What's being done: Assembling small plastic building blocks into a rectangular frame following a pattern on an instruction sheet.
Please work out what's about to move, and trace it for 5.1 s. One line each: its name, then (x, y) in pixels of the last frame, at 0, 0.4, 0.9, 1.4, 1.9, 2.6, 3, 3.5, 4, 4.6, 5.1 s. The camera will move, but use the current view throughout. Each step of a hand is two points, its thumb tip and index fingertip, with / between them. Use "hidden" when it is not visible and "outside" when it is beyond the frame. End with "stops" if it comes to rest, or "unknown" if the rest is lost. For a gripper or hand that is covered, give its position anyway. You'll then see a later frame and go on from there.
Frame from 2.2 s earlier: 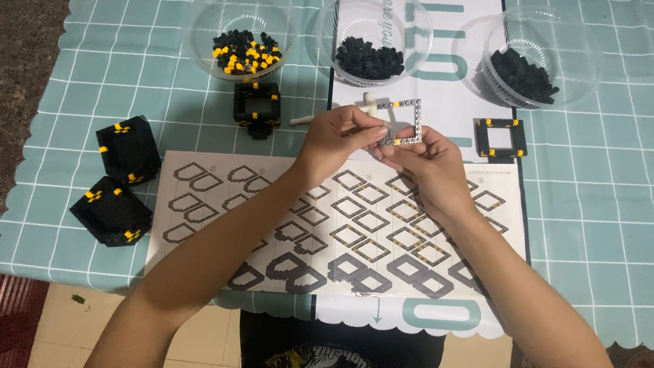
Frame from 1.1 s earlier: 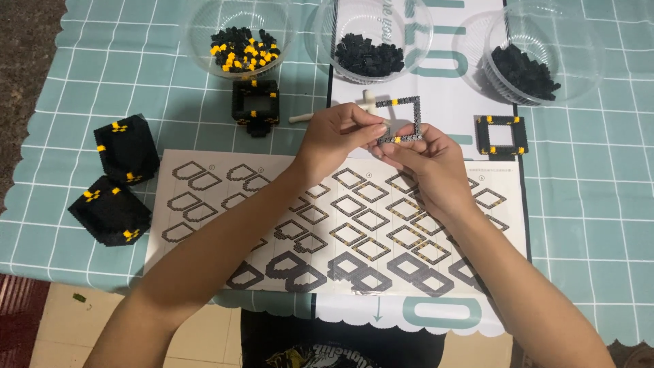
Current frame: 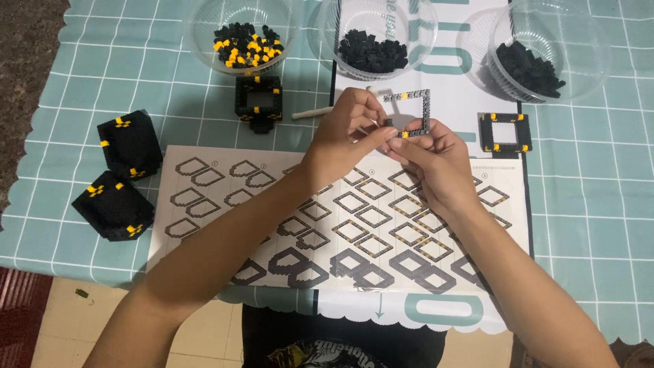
tiny black building block: hidden hidden hidden hidden hidden hidden hidden (377, 87) (379, 102) (385, 109) (388, 106)
left hand: (387, 129)/(377, 109) (389, 131)/(371, 118) (389, 128)/(373, 114) (388, 133)/(377, 109) outside (241, 27)/(270, 25) outside (374, 88)/(374, 84) (378, 102)/(374, 91) (381, 111)/(379, 95) (380, 106)/(386, 112)
right hand: (394, 142)/(402, 129) (393, 144)/(402, 129) (394, 142)/(402, 130) (391, 145)/(399, 129) (392, 144)/(397, 126) (390, 146)/(392, 127) (390, 146)/(393, 128) (391, 140)/(389, 126) (407, 123)/(388, 125) (415, 116)/(391, 118) (423, 115)/(398, 108)

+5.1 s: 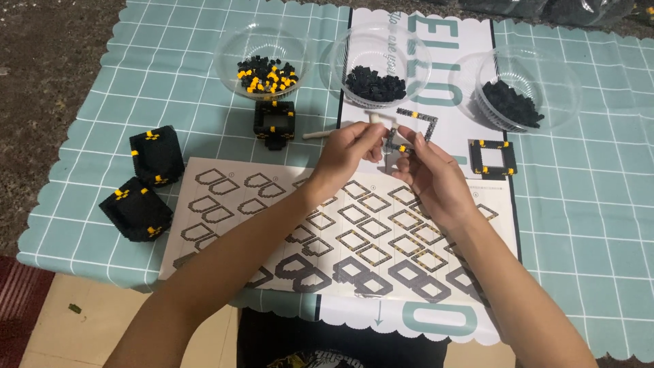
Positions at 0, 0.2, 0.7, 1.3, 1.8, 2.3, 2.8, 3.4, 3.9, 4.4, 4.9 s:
black and yellow partly built block frame: (412, 133) (411, 134) (408, 127) (410, 128) (406, 124) (411, 132) (415, 141) (416, 146) stops
left hand: (382, 129)/(387, 135) (391, 141)/(391, 147) (388, 138)/(387, 147) (389, 141)/(388, 146) (388, 138)/(386, 143) (384, 131)/(388, 130) (383, 131)/(386, 125) (392, 143)/(390, 124) (387, 139)/(393, 135) (392, 145)/(397, 136) (394, 147)/(396, 141)
right hand: (419, 137)/(397, 132) (417, 137)/(396, 131) (407, 151)/(402, 138) (402, 155)/(401, 138) (412, 147)/(408, 137) (422, 143)/(412, 140) (407, 152)/(415, 144) (400, 160)/(406, 144) (398, 158)/(403, 143) stops

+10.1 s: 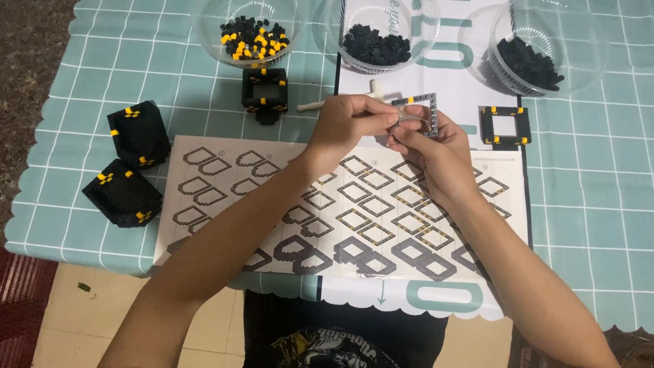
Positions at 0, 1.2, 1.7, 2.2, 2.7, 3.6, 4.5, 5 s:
left hand: (395, 115)/(397, 110) (395, 118)/(386, 99) (393, 122)/(386, 100) (392, 124)/(391, 101) (394, 121)/(393, 101) (233, 17)/(263, 15) (253, 27)/(266, 17) (311, 17)/(311, 5)

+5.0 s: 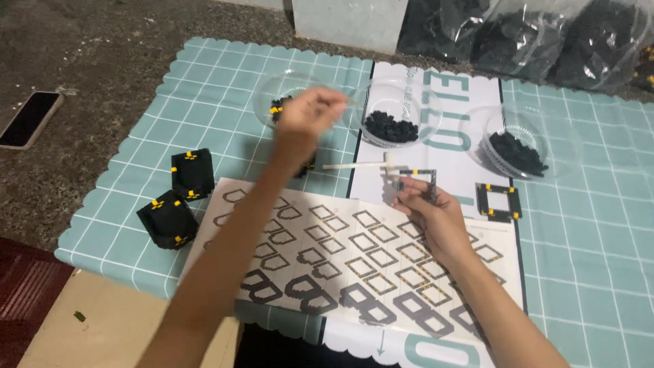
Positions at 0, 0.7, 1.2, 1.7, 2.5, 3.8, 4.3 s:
tiny black building block: (345, 101) (392, 170) (394, 174) (400, 182) (399, 179) (400, 184) (400, 186)
left hand: (343, 105)/(344, 97) (388, 169)/(391, 165) (390, 176)/(393, 170) (396, 182)/(397, 177) (393, 181)/(395, 176) (396, 185)/(398, 181) (395, 188)/(394, 183)

